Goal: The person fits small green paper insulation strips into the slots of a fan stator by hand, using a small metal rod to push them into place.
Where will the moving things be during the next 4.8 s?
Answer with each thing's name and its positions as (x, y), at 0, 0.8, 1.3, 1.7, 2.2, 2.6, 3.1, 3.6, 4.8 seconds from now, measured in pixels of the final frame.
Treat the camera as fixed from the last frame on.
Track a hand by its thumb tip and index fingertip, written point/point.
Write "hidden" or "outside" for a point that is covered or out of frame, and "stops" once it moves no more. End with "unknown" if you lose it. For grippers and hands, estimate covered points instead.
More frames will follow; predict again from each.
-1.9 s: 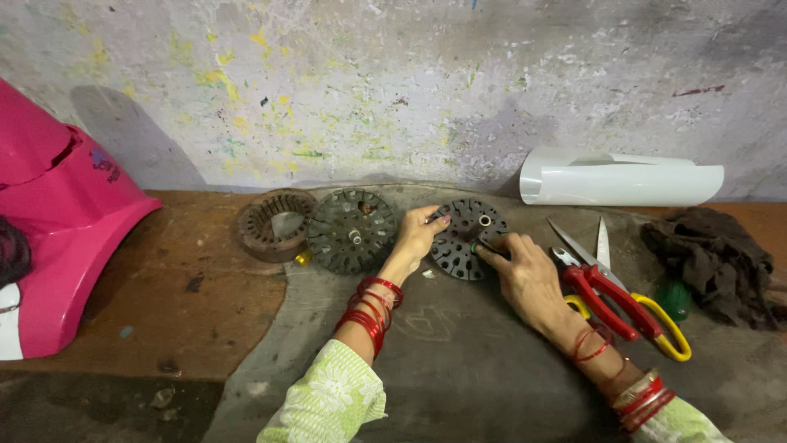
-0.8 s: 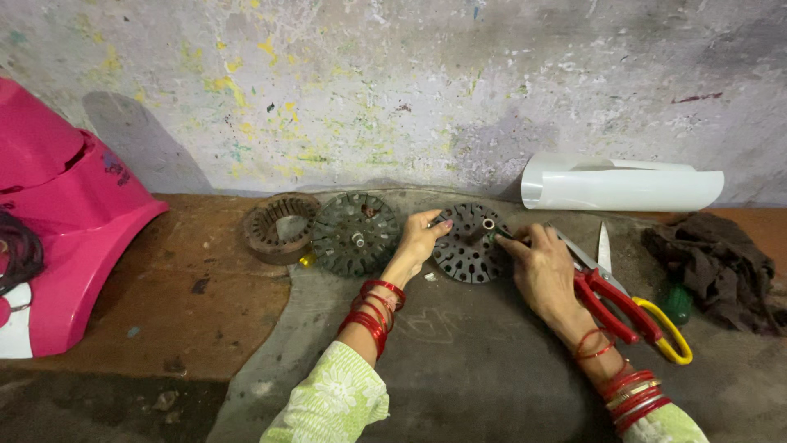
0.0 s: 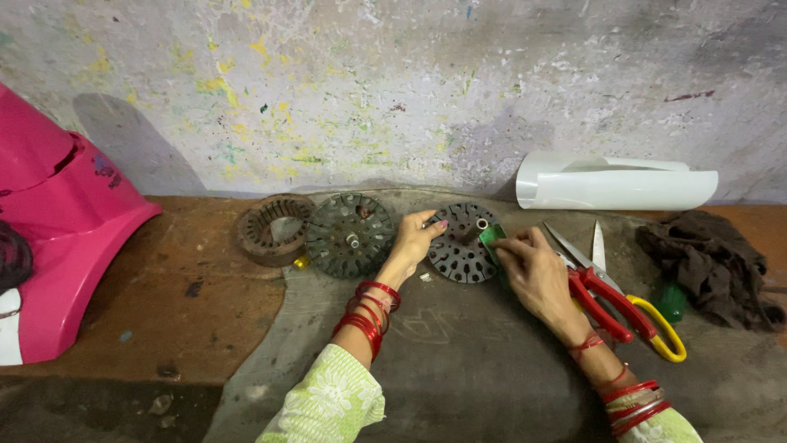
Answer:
green paper strip: (494, 241) (494, 237) (482, 253) (504, 236) (486, 253) (504, 235) (495, 241) (475, 262) (491, 250)
right hand: (499, 253)/(497, 240) (500, 254)/(497, 240) (514, 262)/(490, 249) (500, 254)/(500, 239) (493, 264)/(487, 250) (497, 252)/(496, 237) (492, 259)/(490, 243) (482, 272)/(478, 257) (496, 261)/(492, 251)

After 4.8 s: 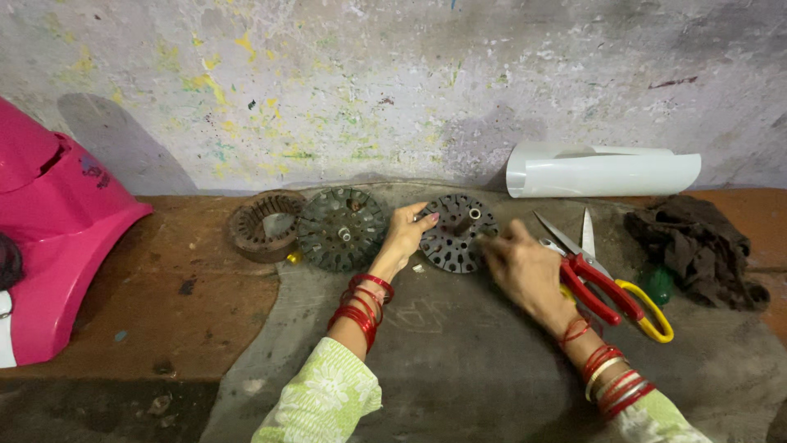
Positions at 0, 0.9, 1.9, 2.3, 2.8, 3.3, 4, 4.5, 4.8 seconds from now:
green paper strip: (482, 241) (486, 237) (462, 259) (481, 240) (458, 265) (479, 243) (470, 258) (476, 253) (481, 251)
right hand: (487, 252)/(483, 243) (486, 252)/(485, 239) (468, 267)/(461, 251) (483, 250)/(482, 239) (467, 271)/(461, 258) (484, 259)/(477, 247) (480, 263)/(471, 253) (482, 264)/(476, 252) (489, 261)/(482, 248)

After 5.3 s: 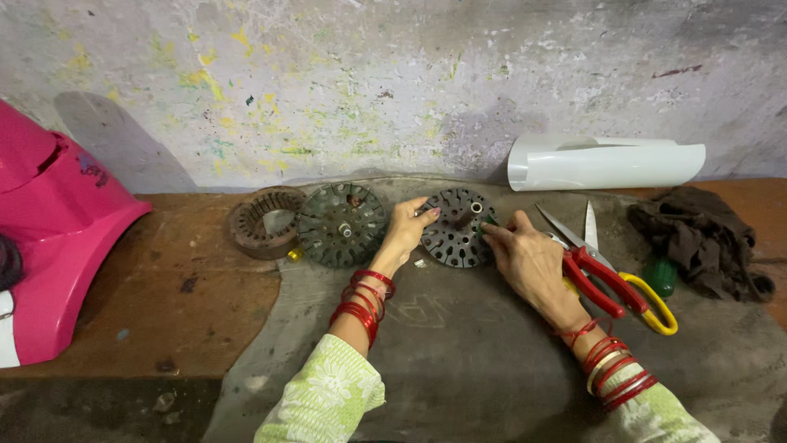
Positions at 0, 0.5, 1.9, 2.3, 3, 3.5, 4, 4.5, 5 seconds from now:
green paper strip: (484, 228) (467, 249) (470, 253) (477, 249) (486, 233) (487, 239) (471, 255) (496, 223) (502, 224)
left hand: (438, 213)/(427, 198) (438, 211)/(432, 197) (439, 211)/(430, 197) (438, 211)/(431, 196) (438, 212)/(427, 199) (438, 212)/(428, 197) (437, 213)/(434, 201) (442, 222)/(417, 205) (439, 205)/(410, 188)
right hand: (487, 243)/(487, 230) (473, 260)/(468, 244) (478, 262)/(471, 250) (487, 259)/(477, 247) (492, 247)/(488, 235) (496, 248)/(491, 238) (478, 265)/(475, 254) (500, 241)/(499, 218) (504, 241)/(503, 220)

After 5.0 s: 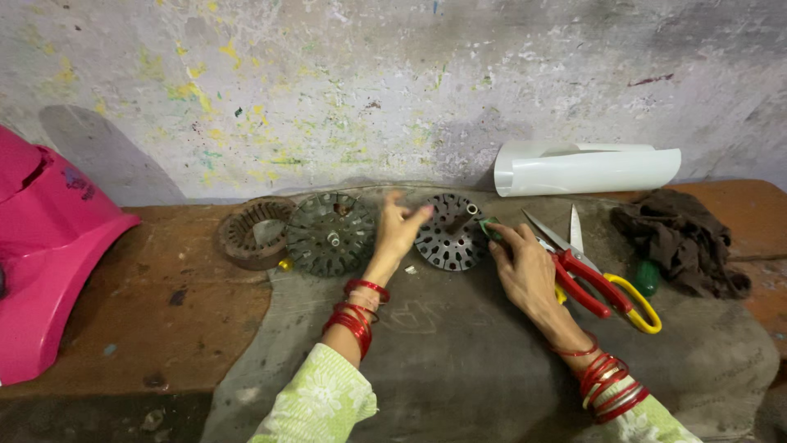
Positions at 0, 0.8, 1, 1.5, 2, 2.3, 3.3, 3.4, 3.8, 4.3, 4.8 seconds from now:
green paper strip: (489, 229) (479, 233) (476, 235) (482, 229) (462, 253) (460, 251) (480, 226) (461, 245) (481, 224) (460, 251) (466, 256)
left hand: (428, 212)/(400, 195) (429, 218)/(405, 199) (434, 220)/(417, 206) (431, 222)/(415, 209) (431, 225)/(421, 211) (429, 224)/(416, 210) (431, 224)/(417, 208) (430, 223)/(428, 212) (430, 223)/(417, 208) (427, 224)/(427, 214) (428, 221)/(417, 207)
right hand: (492, 245)/(491, 225) (483, 249)/(478, 230) (481, 253)/(477, 234) (481, 249)/(474, 234) (473, 266)/(460, 254) (476, 256)/(462, 246) (478, 246)/(468, 233) (468, 257)/(456, 242) (482, 244)/(473, 230) (477, 262)/(458, 247) (475, 263)/(462, 246)

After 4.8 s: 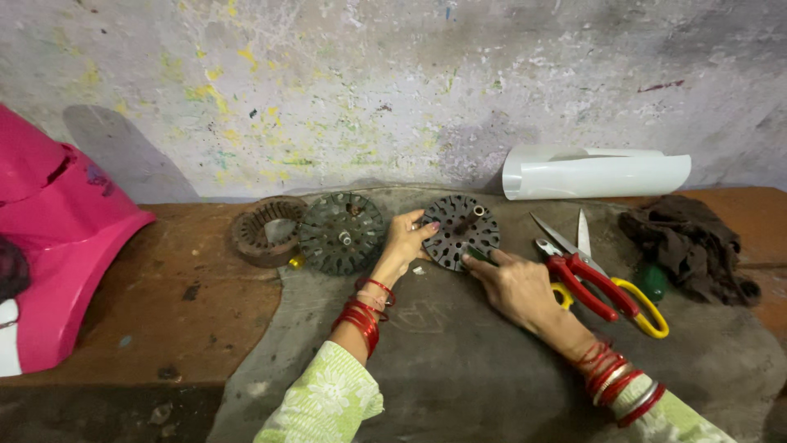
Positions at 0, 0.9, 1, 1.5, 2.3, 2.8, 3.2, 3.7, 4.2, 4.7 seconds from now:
green paper strip: (475, 257) (470, 253) (485, 232) (463, 256) (480, 240) (495, 227) (477, 256) (492, 229) (490, 228) (467, 254)
right hand: (483, 265)/(470, 247) (479, 266)/(464, 248) (495, 254)/(479, 237) (480, 261)/(459, 244) (491, 248)/(476, 238) (496, 252)/(487, 236) (486, 268)/(473, 252) (494, 252)/(484, 238) (501, 250)/(485, 237) (476, 266)/(462, 248)

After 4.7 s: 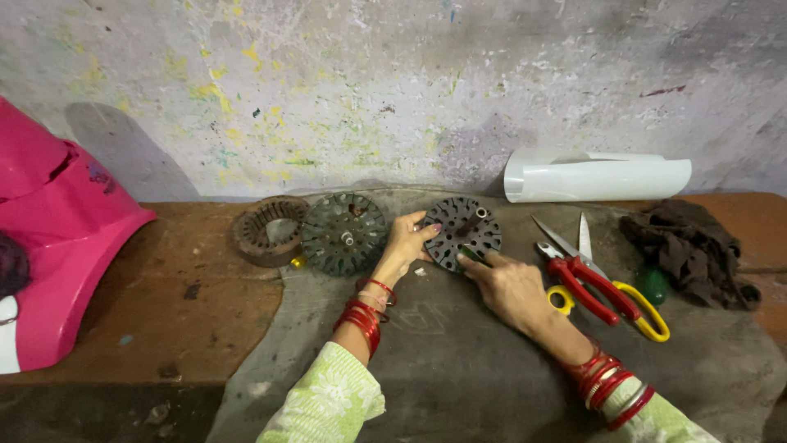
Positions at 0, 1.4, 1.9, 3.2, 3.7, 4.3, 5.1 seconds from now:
green paper strip: (467, 256) (487, 249) (497, 245) (495, 246) (473, 254) (482, 239) (471, 251)
left hand: (439, 227)/(428, 211) (439, 226)/(427, 212) (444, 249)/(428, 213) (440, 230)/(414, 202) (445, 239)/(442, 223) stops
right hand: (477, 268)/(463, 250) (497, 263)/(483, 251) (497, 260)/(493, 245) (497, 261)/(493, 244) (494, 270)/(468, 252) (502, 263)/(474, 242) (488, 267)/(465, 247)

